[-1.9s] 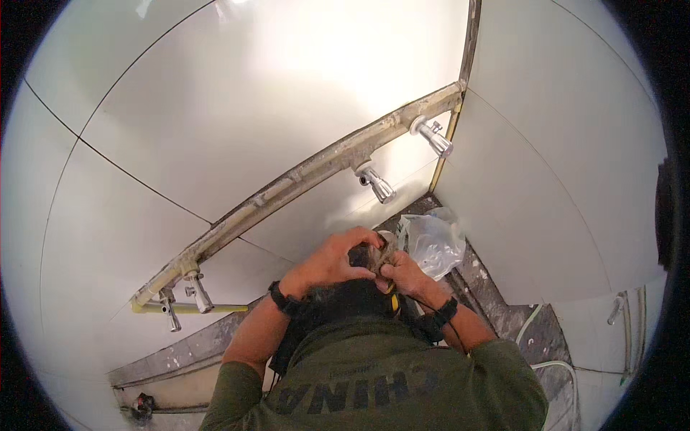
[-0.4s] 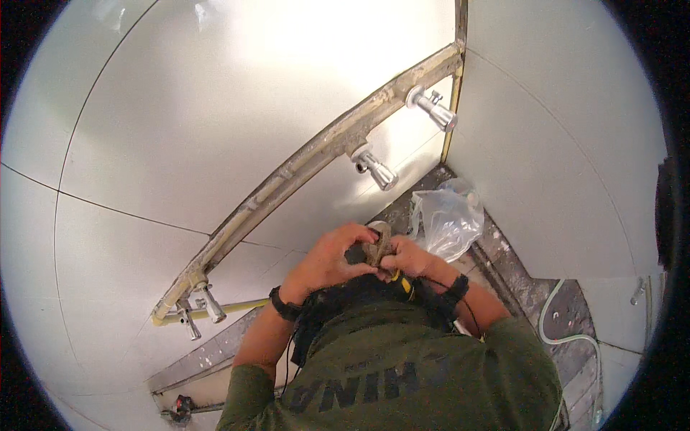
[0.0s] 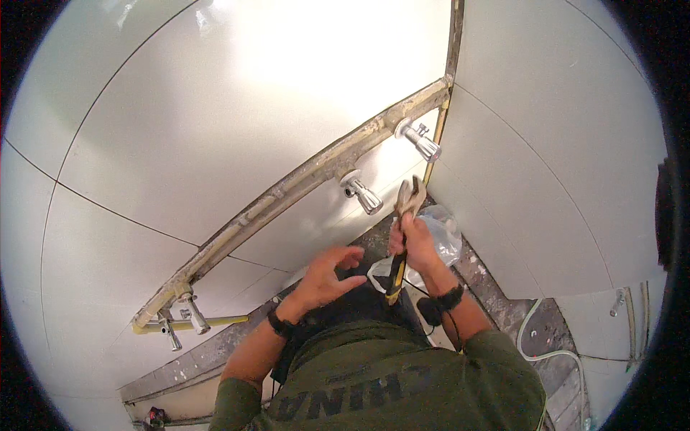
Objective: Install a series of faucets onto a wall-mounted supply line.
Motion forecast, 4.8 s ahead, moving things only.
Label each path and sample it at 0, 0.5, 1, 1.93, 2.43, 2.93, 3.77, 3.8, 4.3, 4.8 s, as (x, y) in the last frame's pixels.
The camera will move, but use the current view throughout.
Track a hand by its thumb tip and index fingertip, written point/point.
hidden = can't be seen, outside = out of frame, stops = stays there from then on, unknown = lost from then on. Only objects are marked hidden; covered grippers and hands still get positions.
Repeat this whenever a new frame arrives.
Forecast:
adjustable wrench with black and yellow handle: (402, 237) (396, 213) (388, 201) (388, 199) (387, 198) (388, 264) (380, 272) (380, 271) (372, 277) (371, 276)
left hand: (366, 282)/(362, 250) (385, 274)/(378, 264) (375, 254)/(365, 243) (376, 249)/(369, 239) (379, 247)/(373, 238) (384, 246)/(381, 218) (373, 268)/(370, 240) (373, 269)/(370, 240) (366, 283)/(364, 257) (362, 283)/(361, 255)
right hand: (403, 217)/(396, 230) (413, 176)/(395, 192) (408, 171)/(386, 186) (410, 169)/(386, 179) (406, 166)/(387, 178) (387, 240)/(379, 250) (374, 261)/(368, 264) (373, 262)/(367, 264) (367, 273)/(360, 273) (365, 274)/(358, 272)

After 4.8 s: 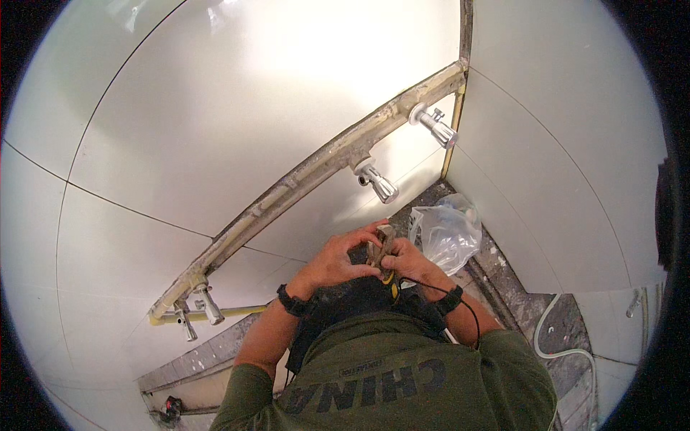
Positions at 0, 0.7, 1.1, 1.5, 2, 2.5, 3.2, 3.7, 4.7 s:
adjustable wrench with black and yellow handle: (387, 266) (388, 267) (387, 267) (386, 269) (385, 266) (387, 263) (416, 191) (400, 179) (471, 62)
left hand: (377, 273)/(376, 245) (380, 273)/(379, 245) (378, 273)/(376, 248) (375, 274)/(373, 249) (375, 271)/(373, 244) (378, 269)/(376, 241) (404, 243)/(398, 228) (379, 240)/(367, 216) (205, 231)/(191, 217)
right hand: (381, 264)/(375, 262) (386, 267)/(375, 264) (382, 265)/(374, 263) (379, 266)/(373, 264) (381, 258)/(372, 259) (382, 255)/(373, 257) (431, 151)/(416, 163) (430, 142)/(413, 148) (463, 37)/(475, 35)

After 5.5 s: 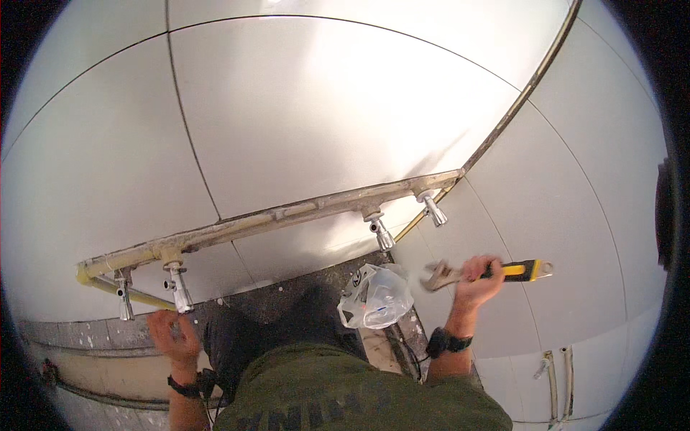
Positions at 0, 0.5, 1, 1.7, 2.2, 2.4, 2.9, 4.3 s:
adjustable wrench with black and yellow handle: (485, 274) (402, 272) (389, 246) (398, 241) (402, 238) (400, 240) (451, 180) (386, 275)
left hand: (179, 319)/(169, 309) (382, 311)/(374, 316) (377, 282)/(372, 280) (383, 271)/(378, 263) (381, 282)/(381, 250) (370, 284)/(378, 249) (419, 184)/(412, 142) (374, 295)/(378, 304)
right hand: (492, 256)/(489, 261) (390, 283)/(391, 280) (407, 247)/(426, 232) (407, 228)/(421, 217) (413, 237)/(423, 218) (395, 240)/(394, 223) (434, 180)/(437, 173) (387, 272)/(383, 267)

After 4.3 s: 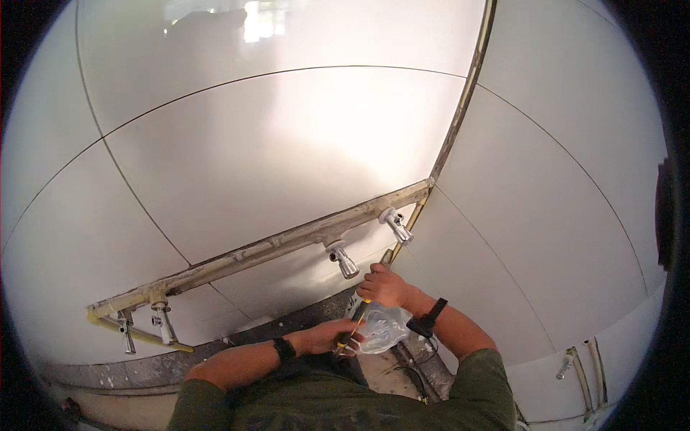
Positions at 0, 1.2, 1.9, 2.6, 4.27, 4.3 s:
adjustable wrench with black and yellow handle: (367, 300) (366, 257) (364, 260) (365, 264) (352, 261) (351, 263)
left hand: (356, 321)/(365, 329) (362, 282)/(359, 287) (359, 292)/(349, 286) (354, 300)/(343, 292) (332, 308)/(331, 283) (331, 310)/(330, 285)
right hand: (368, 296)/(363, 292) (371, 252)/(374, 247) (369, 250)/(368, 246) (371, 250)/(366, 248) (388, 236)/(400, 213) (389, 236)/(400, 214)

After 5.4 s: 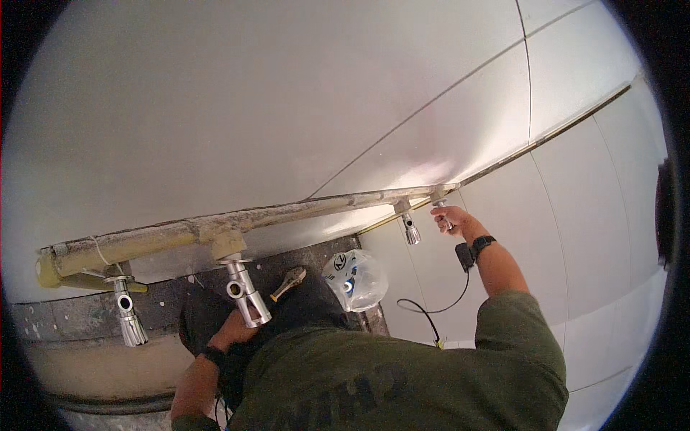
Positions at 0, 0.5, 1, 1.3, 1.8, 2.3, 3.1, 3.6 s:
adjustable wrench with black and yellow handle: (271, 301) (267, 300) (268, 289) (270, 288) (260, 298) (259, 296) (259, 299) (321, 297)
chrome angle faucet: (444, 215) (441, 207) (444, 216) (444, 206) (446, 213) (445, 208) (450, 208) (466, 227)
left hand: (259, 324)/(261, 313) (263, 330)/(259, 317) (260, 317)/(257, 308) (261, 319)/(257, 309) (250, 324)/(249, 304) (249, 321)/(247, 306) (250, 318)/(252, 305) (305, 355)/(289, 314)
right hand: (432, 213)/(438, 215) (435, 213)/(443, 212) (426, 214)/(433, 216) (434, 214)/(447, 207) (430, 214)/(441, 217) (425, 209)/(431, 212) (431, 207)/(436, 200) (323, 315)/(307, 297)

